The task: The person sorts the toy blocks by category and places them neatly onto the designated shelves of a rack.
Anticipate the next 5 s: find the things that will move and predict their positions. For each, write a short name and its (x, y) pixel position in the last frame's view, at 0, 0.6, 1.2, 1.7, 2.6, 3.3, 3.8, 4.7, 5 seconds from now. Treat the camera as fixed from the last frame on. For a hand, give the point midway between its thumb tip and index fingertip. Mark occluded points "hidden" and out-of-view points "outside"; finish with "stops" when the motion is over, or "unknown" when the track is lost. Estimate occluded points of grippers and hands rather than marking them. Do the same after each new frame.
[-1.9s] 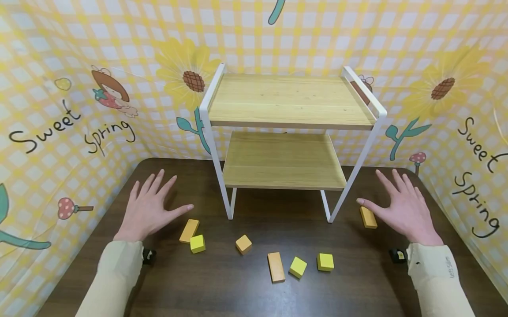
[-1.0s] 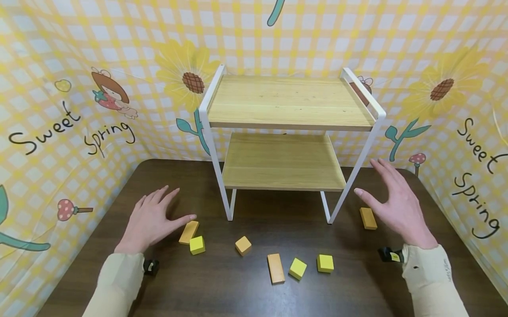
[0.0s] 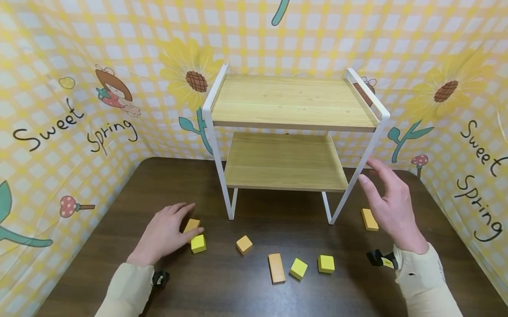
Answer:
orange rectangular block: (190, 229) (191, 228) (190, 224) (191, 220) (200, 214) (210, 216) (211, 217) (216, 218) (217, 218)
left hand: (191, 215) (192, 215) (189, 221) (189, 218) (199, 213) (209, 215) (210, 216) (215, 217) (216, 217)

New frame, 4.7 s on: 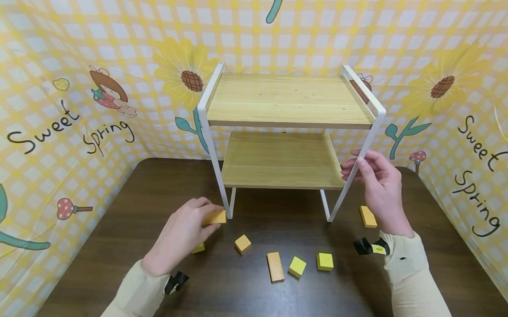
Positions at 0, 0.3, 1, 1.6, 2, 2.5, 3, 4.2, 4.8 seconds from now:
orange rectangular block: (214, 217) (214, 218) (218, 216) (221, 214) (224, 212) (231, 208) (238, 203) (253, 168) (248, 131)
left hand: (213, 217) (213, 217) (218, 216) (221, 214) (224, 211) (230, 207) (239, 202) (253, 168) (251, 132)

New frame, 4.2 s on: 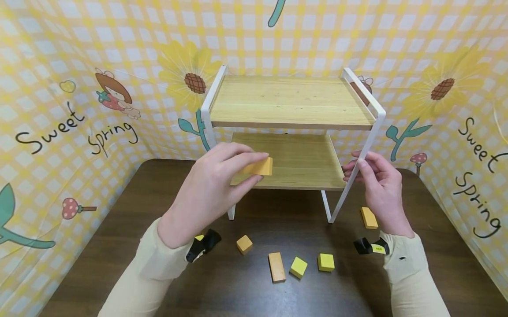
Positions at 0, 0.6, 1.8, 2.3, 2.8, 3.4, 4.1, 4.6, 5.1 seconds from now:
orange rectangular block: (256, 167) (251, 131) (246, 103) stops
left hand: (255, 168) (253, 132) (251, 107) (249, 109) (247, 108) (256, 102) (274, 130) (281, 157) (280, 174)

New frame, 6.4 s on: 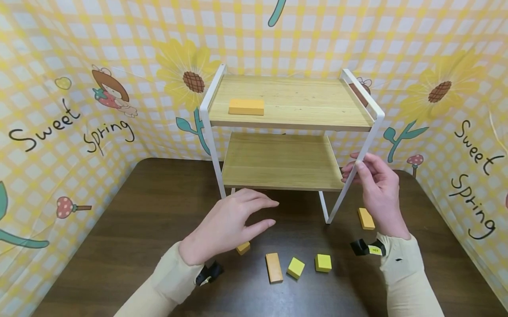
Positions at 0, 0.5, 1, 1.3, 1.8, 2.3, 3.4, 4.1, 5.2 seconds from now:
left hand: (267, 213) (269, 233) (271, 255) (270, 267) (268, 271) (269, 274) (272, 277) (274, 273) (274, 269)

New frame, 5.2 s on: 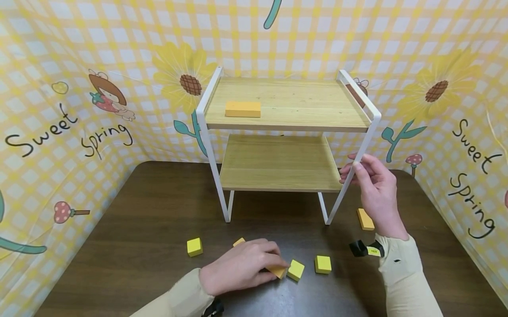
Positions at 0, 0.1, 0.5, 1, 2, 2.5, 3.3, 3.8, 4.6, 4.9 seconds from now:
orange rectangular block: (275, 269) (275, 269) (274, 265) (275, 259) (286, 217) (283, 203) (281, 189) (281, 182) (287, 171) (291, 163)
left hand: (273, 271) (273, 270) (273, 267) (274, 259) (285, 217) (284, 202) (283, 189) (283, 182) (290, 171) (293, 164)

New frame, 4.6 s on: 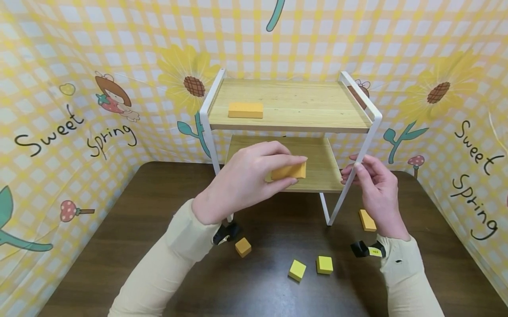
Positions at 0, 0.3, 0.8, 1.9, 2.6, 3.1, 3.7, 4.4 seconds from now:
orange rectangular block: (289, 171) (292, 163) (296, 149) (299, 106) (295, 104) (293, 110) stops
left hand: (292, 171) (295, 164) (301, 149) (304, 106) (297, 106) (298, 112) (297, 109) (293, 98)

